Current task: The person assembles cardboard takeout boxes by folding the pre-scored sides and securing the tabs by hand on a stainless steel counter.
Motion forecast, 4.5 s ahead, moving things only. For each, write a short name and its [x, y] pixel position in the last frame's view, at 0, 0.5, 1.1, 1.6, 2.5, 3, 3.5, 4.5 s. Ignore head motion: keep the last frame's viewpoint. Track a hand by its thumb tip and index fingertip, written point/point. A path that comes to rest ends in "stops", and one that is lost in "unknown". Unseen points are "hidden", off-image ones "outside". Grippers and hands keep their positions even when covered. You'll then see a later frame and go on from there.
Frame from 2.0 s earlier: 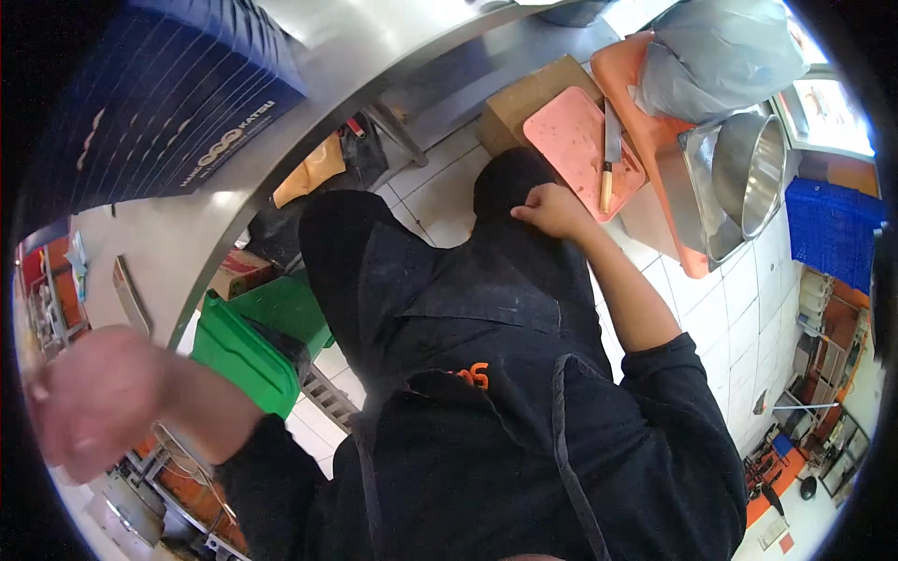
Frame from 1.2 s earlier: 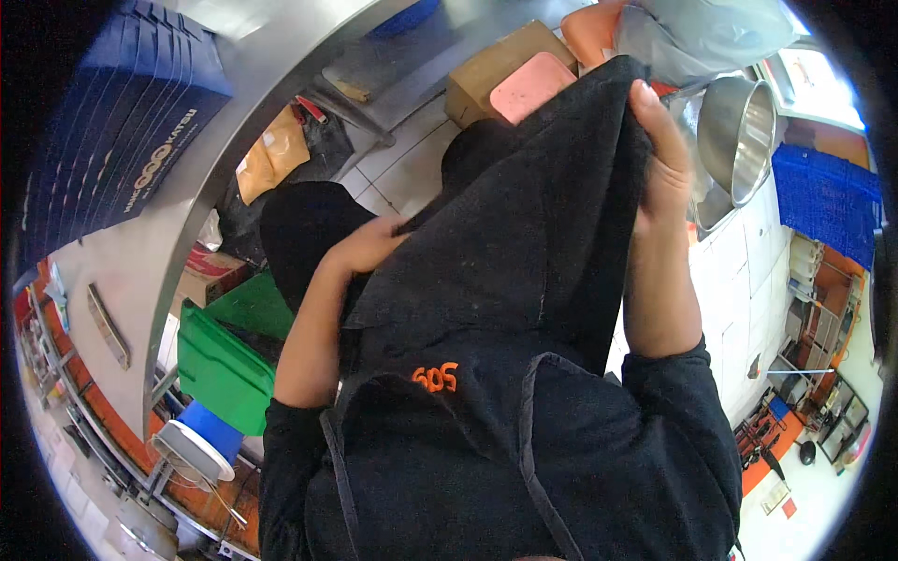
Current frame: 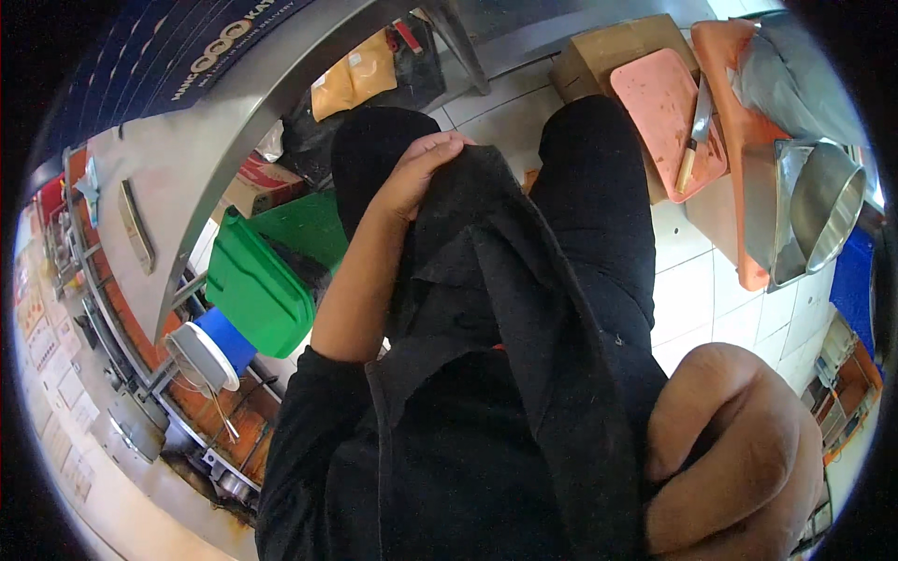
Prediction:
left hand: [458, 141]/[475, 150] [472, 193]/[478, 188] [258, 429]/[330, 325] outside [391, 401]/[405, 362] [298, 276]/[342, 208] [198, 511]/[65, 378] unknown
right hand: outside [643, 548]/[664, 522] [761, 260]/[713, 228] [711, 282]/[668, 241] [704, 234]/[671, 207] [712, 181]/[686, 158] unknown

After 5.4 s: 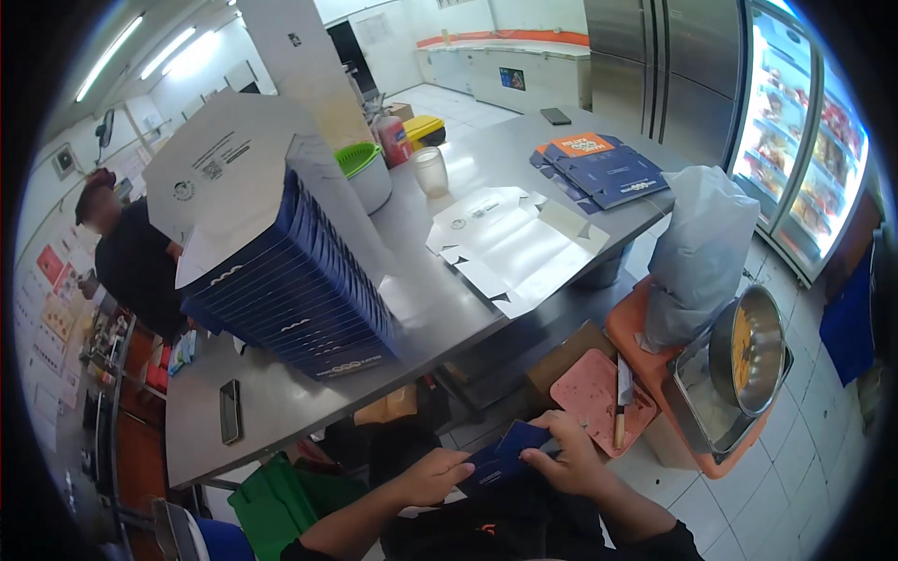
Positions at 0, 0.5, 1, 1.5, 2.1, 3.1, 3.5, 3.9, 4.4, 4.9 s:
blue cardboard takeout box: [501, 456] [517, 465] [516, 387] [508, 405] [508, 412] [484, 430] [531, 431] [539, 440] [526, 410] [587, 337]
left hand: [474, 467]/[470, 479] [489, 466]/[485, 475] [490, 402]/[508, 373] [521, 430]/[535, 406] [515, 431]/[521, 409] [492, 418]/[506, 410] [507, 462]/[518, 466] [502, 464]/[491, 468] [527, 457]/[505, 461] [316, 392]/[288, 383]
right hand: [528, 455]/[529, 429] [517, 463]/[507, 442] [513, 484]/[514, 461] [527, 451]/[545, 413] [513, 456]/[532, 387] [517, 449]/[524, 411] [559, 435]/[553, 405] [552, 440]/[552, 415] [547, 453]/[544, 429] [656, 394]/[667, 337]

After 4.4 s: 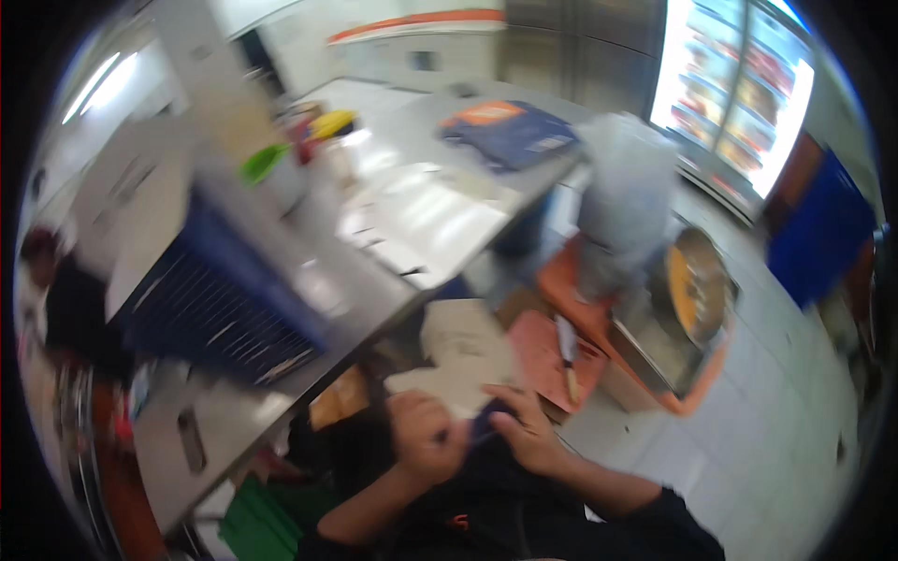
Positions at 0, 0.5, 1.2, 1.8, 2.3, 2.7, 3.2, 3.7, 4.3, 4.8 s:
blue cardboard takeout box: [460, 376] [558, 249] [119, 206] [100, 224] [102, 216] [106, 216] [126, 211] [138, 206] [162, 195] [150, 217]
tall stack of nested blue and orange boxes: [210, 288] [210, 288] [210, 288] [209, 308] [213, 295] [218, 301] [216, 296] [212, 289] [238, 281] [238, 287]
left hand: [475, 426]/[453, 433] [248, 392]/[220, 387] [101, 302]/[95, 267] [141, 258]/[129, 245] [147, 253]/[137, 240] [143, 208]/[153, 224] [163, 204]/[158, 231] [156, 197]/[156, 211] [122, 248]/[136, 228] [121, 263]/[128, 273]
right hand: [495, 418]/[488, 394] [595, 340]/[599, 281] [150, 140]/[165, 117] [185, 244]/[147, 233] [184, 254]/[170, 250] [182, 257]/[167, 250] [189, 193]/[182, 197] [199, 190]/[192, 191] [188, 169]/[200, 147] [233, 184]/[251, 154]

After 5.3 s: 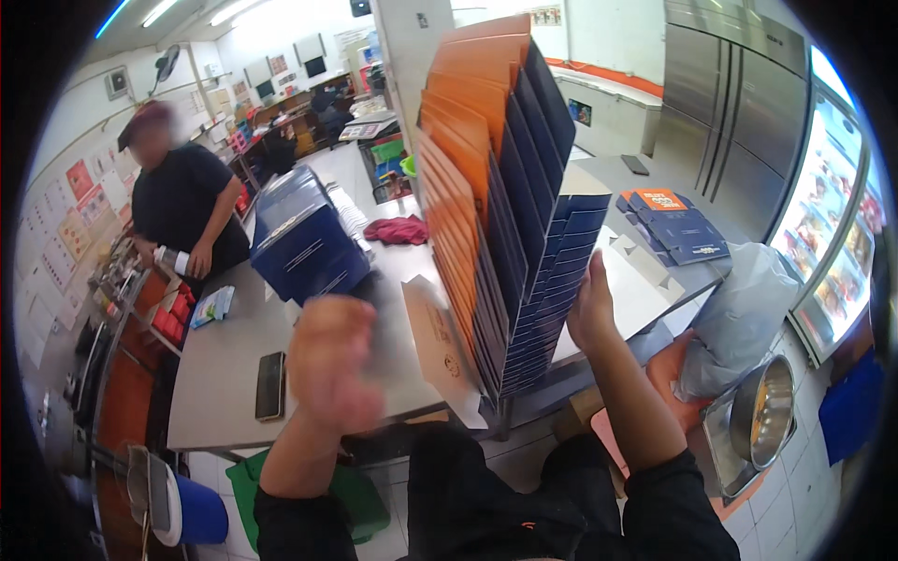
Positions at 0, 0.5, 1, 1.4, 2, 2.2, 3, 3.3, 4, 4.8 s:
tall stack of nested blue and orange boxes: [505, 238] [507, 222] [513, 207] [524, 206] [509, 208] [510, 210] [520, 228] [519, 236] [530, 259] [534, 294]
left hand: [391, 386]/[364, 339] [438, 287]/[454, 276] [416, 295]/[435, 290] [416, 295]/[432, 291] [414, 295]/[434, 291] [414, 296]/[435, 290] [413, 295]/[434, 299] [414, 294]/[434, 303] [415, 295]/[436, 292] [419, 292]/[438, 293]
right hand: [592, 252]/[557, 243] [532, 416]/[565, 360] [517, 392]/[554, 333] [639, 259]/[632, 180] [587, 218]/[602, 148] [583, 215]/[597, 145] [583, 275]/[577, 230] [561, 290]/[535, 258] [551, 339]/[543, 286] [519, 375]/[514, 342]

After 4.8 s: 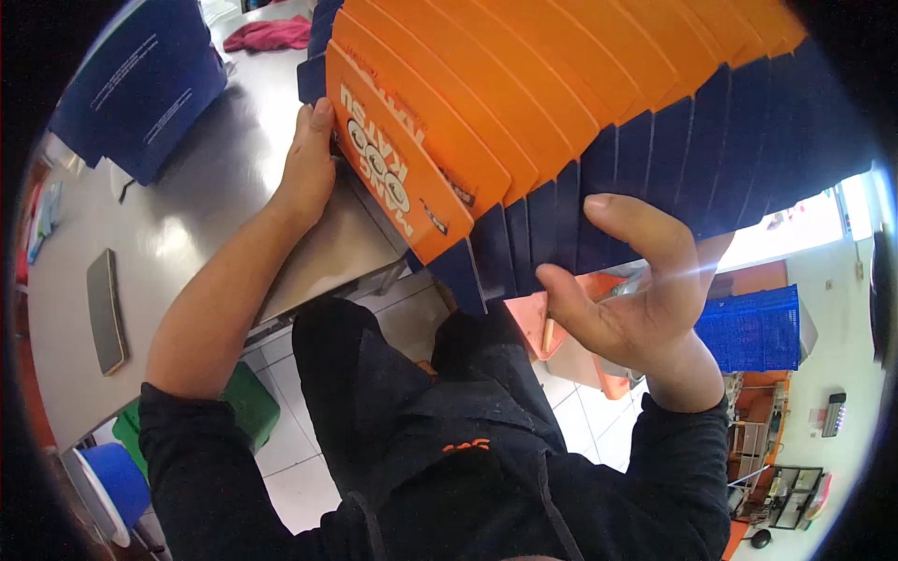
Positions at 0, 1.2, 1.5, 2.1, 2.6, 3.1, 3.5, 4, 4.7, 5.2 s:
tall stack of nested blue and orange boxes: [561, 126] [576, 39] [482, 18] hidden hidden hidden hidden hidden hidden hidden
thin pile of flat white box blanks: [632, 163] [632, 163] [632, 163] [632, 163] [632, 163] [632, 163] [591, 131] [592, 123] [511, 158] [509, 145]
left hand: [318, 102]/[343, 107] [362, 133]/[321, 126] [403, 280]/[338, 184] unknown
right hand: [560, 262]/[592, 209] [534, 176]/[514, 152] [500, 197]/[458, 156] [504, 84]/[415, 18] unknown

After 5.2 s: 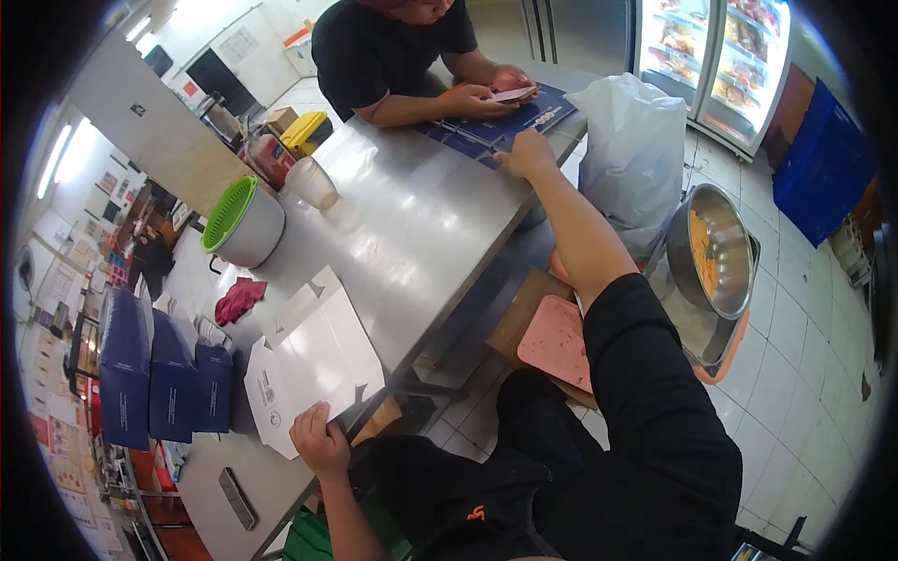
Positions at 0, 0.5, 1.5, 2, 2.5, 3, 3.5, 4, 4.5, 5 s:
thin pile of flat white box blanks: [312, 365] [315, 355] [293, 363] [301, 359] [294, 369] [308, 376] [332, 301] [292, 327] stops
bunch of flat box blanks, blue-orange with white backs: [512, 123] [510, 119] [512, 108] [502, 99] [465, 162] [534, 242] [599, 238] [317, 432] [254, 431] [290, 436]
left hand: [329, 422]/[326, 405] [330, 422]/[327, 405] [334, 420]/[330, 407] [334, 424]/[329, 408] [334, 425]/[329, 410] [340, 415]/[341, 405] [391, 346]/[373, 299] [287, 487]/[265, 470] [250, 492]/[228, 489] [294, 516]/[281, 491]
right hand: [502, 157]/[520, 146] [509, 143]/[514, 143] [531, 123]/[522, 112] [535, 126]/[525, 109] [572, 164]/[566, 144] [709, 218]/[700, 205] [758, 276]/[751, 251] [470, 333]/[464, 314] [257, 354]/[254, 330] [302, 359]/[296, 333]

